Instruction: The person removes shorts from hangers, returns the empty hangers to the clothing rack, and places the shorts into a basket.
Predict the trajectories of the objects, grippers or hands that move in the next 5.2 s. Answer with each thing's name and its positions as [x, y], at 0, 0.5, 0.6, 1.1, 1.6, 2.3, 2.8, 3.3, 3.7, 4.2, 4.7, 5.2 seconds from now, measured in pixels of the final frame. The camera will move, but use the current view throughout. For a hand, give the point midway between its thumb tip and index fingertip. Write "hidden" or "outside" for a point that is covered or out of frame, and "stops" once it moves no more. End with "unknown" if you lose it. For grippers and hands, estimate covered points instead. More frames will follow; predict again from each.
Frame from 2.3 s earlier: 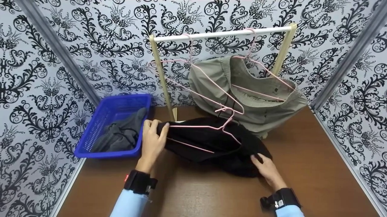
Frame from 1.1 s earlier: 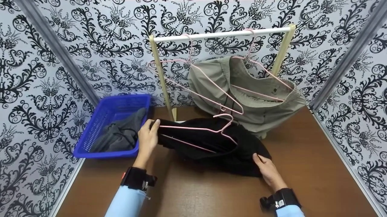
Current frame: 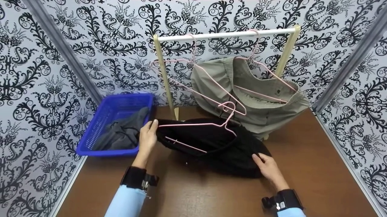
pink wire hanger: [216, 139] [218, 141] [218, 141] [218, 141] [219, 140] [219, 140] [218, 140] [220, 140] [221, 138] [222, 136] [222, 134] [223, 130]
left hand: [157, 123] [158, 122] [158, 123] [159, 125] [159, 123] [165, 131] [165, 134] [163, 133] [165, 133] [169, 133] [171, 133] [175, 131]

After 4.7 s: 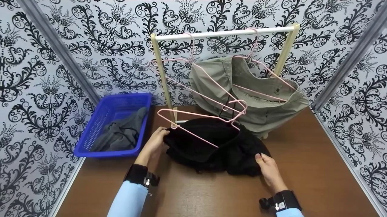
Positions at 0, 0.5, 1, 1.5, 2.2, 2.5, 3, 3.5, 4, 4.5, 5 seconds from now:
pink wire hanger: [221, 133] [222, 130] [220, 128] [217, 127] [210, 124] [209, 125] [208, 125] [207, 127] [203, 127] [199, 128] [195, 128]
left hand: [170, 134] [173, 131] [175, 130] [177, 125] [192, 113] [195, 114] [199, 117] [197, 120] [193, 121] [188, 121] [183, 121]
right hand: [256, 156] [256, 157] [255, 152] [255, 149] [253, 144] [254, 145] [254, 143] [255, 141] [258, 140] [260, 142] [262, 143]

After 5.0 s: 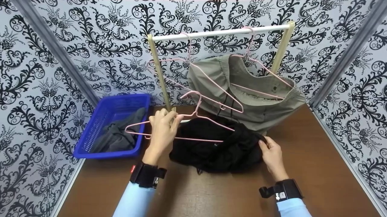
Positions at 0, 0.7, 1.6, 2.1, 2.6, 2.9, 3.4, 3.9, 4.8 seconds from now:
pink wire hanger: [193, 127] [190, 125] [187, 124] [192, 125] [200, 128] [203, 129] [206, 128] [208, 127] [214, 112]
left hand: [182, 120] [178, 119] [177, 118] [182, 120] [190, 121] [194, 121] [196, 119] [194, 117] [189, 116]
right hand: [260, 141] [264, 146] [265, 150] [265, 143] [259, 141] [254, 144] [258, 146] [260, 145] [266, 137]

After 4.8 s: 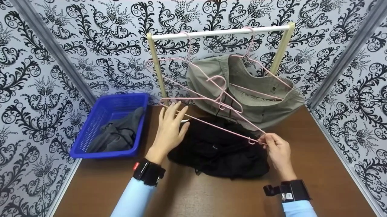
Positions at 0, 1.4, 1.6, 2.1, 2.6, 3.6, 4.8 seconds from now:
pink wire hanger: [213, 112] [219, 90] [217, 87] [207, 76] [196, 74] [191, 77] [188, 78]
left hand: [188, 116] [185, 118] [185, 118] [184, 118] [184, 119] [182, 121] [191, 119]
right hand: [265, 138] [270, 122] [269, 119] [260, 108] [249, 100] [237, 100] [254, 112]

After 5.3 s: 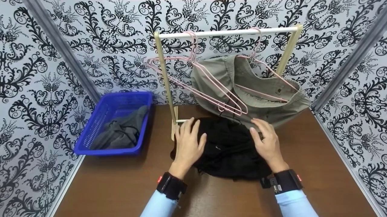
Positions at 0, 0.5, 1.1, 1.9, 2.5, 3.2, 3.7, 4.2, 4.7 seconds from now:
black shorts: [221, 149] [221, 149] [221, 149] [221, 149] [221, 149] [219, 149] [220, 152] [219, 153] [218, 156]
left hand: [203, 128] [213, 141] [220, 148] [227, 150] [227, 151] [226, 151] [227, 153] [227, 156] [220, 157]
right hand: [253, 126] [252, 131] [252, 132] [252, 134] [251, 135] [246, 137] [245, 137] stops

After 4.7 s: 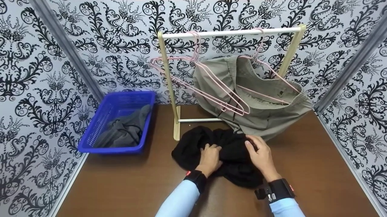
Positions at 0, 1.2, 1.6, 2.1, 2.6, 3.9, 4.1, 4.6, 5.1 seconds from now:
black shorts: [220, 156] [220, 152] [219, 147] [216, 141] [211, 136] [183, 110] [179, 105] [160, 96] [144, 89]
left hand: [222, 157] [210, 144] [212, 137] [207, 131] [200, 127] [168, 101] [160, 96] [140, 87] [121, 82]

